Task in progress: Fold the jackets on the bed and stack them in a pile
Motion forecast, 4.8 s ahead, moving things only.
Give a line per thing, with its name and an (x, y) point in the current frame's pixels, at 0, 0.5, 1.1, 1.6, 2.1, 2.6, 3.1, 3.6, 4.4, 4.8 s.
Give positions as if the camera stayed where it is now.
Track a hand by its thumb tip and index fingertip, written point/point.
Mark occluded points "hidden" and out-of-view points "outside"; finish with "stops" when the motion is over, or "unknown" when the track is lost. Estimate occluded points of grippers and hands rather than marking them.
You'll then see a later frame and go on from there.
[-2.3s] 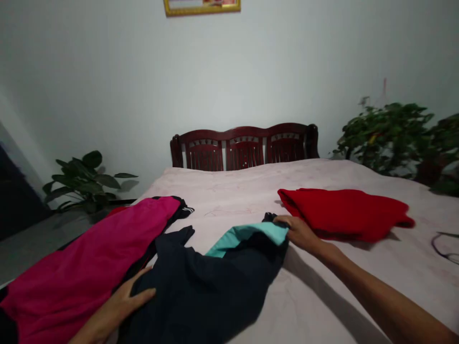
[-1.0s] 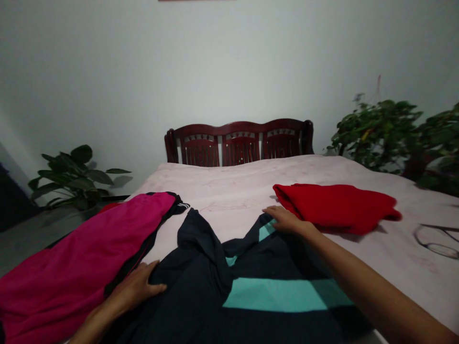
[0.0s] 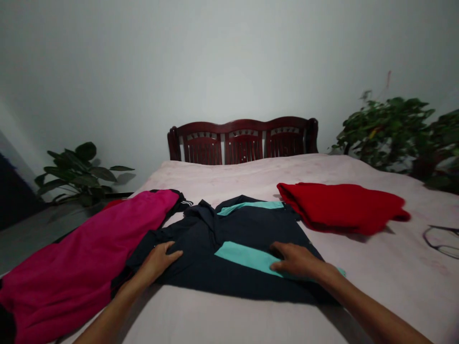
navy jacket with teal panels: (229, 247) (226, 263) (232, 274) (232, 270) (229, 270) (233, 268) (227, 268) (229, 258) stops
left hand: (182, 250)/(180, 245) (164, 303)/(165, 301) (174, 307)/(184, 299) (174, 293)/(181, 284) (178, 291)/(178, 268) (163, 335)/(177, 288) (160, 312)/(168, 299) (147, 304)/(154, 296) (142, 293)/(145, 289) (162, 305)/(185, 289)
right hand: (275, 264)/(274, 256) (302, 289)/(282, 281) outside (267, 285)/(273, 291) (251, 268)/(246, 268) (183, 276)/(173, 275) (243, 231)/(243, 235) (323, 259)/(307, 248) (338, 321)/(310, 296) (324, 304)/(295, 288)

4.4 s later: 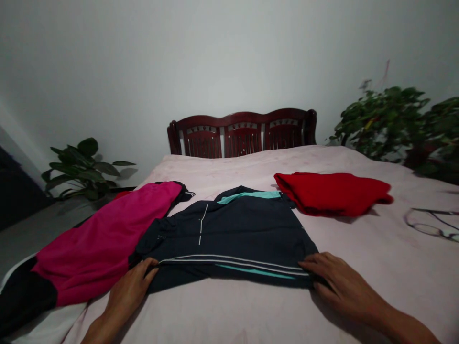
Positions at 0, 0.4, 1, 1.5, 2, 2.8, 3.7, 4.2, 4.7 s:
navy jacket with teal panels: (229, 239) (229, 238) (235, 251) (232, 249) (228, 244) (229, 244) (231, 251) (234, 254) (234, 256)
left hand: (154, 267)/(157, 265) (173, 275)/(191, 263) (217, 271)/(222, 256) (194, 257)/(199, 250) (194, 214)/(190, 212) (180, 237)/(187, 236) (189, 222)/(187, 229) (187, 218)/(187, 219) (188, 219)/(190, 218)
right hand: (319, 282)/(298, 266) (309, 271)/(286, 260) (264, 275)/(252, 250) (290, 226)/(290, 231) (252, 197)/(247, 190) (278, 225)/(271, 229) (273, 202)/(276, 204) (277, 202)/(282, 204) unknown

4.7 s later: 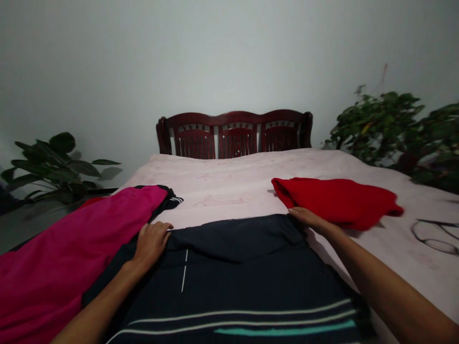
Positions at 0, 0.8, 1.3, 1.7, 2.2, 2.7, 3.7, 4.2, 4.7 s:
navy jacket with teal panels: (226, 279) (227, 284) (228, 289) (227, 290) (226, 286) (228, 283) (226, 280) (225, 284) (223, 283)
left hand: (171, 234)/(174, 231) (171, 250)/(181, 245) (150, 305)/(150, 314) (135, 322)/(135, 324) (136, 298)/(161, 273) (195, 294)/(199, 278) (186, 287)/(193, 273) (214, 322)/(221, 316) (207, 294)/(203, 270)

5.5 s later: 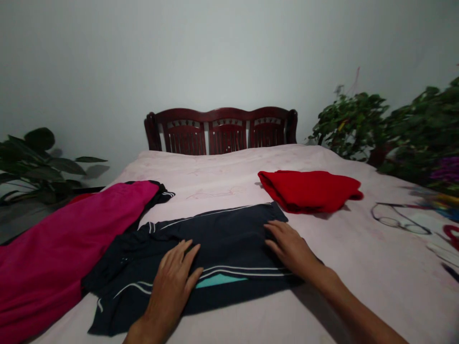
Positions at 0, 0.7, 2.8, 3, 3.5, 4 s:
navy jacket with teal panels: (212, 256) (212, 256) (188, 265) (186, 268) (190, 267) (241, 258)
left hand: (198, 266)/(201, 246) (216, 280)/(223, 255) (181, 251)/(174, 227) (194, 243)/(190, 224) (209, 246)/(202, 233) (240, 226)/(252, 220)
right hand: (267, 242)/(261, 229) (275, 215)/(281, 211) (202, 236)/(203, 221) (206, 236)/(207, 221) (222, 238)/(218, 235) (250, 218)/(244, 207)

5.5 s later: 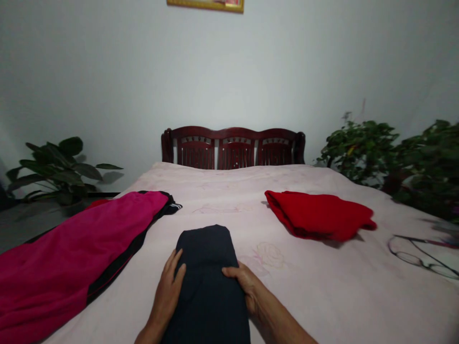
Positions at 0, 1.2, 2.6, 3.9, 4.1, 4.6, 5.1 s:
navy jacket with teal panels: (208, 285) hidden (324, 208) stops
left hand: (182, 262)/(181, 250) (184, 265)/(188, 257) (167, 282)/(166, 264) (167, 283)/(166, 264) unknown

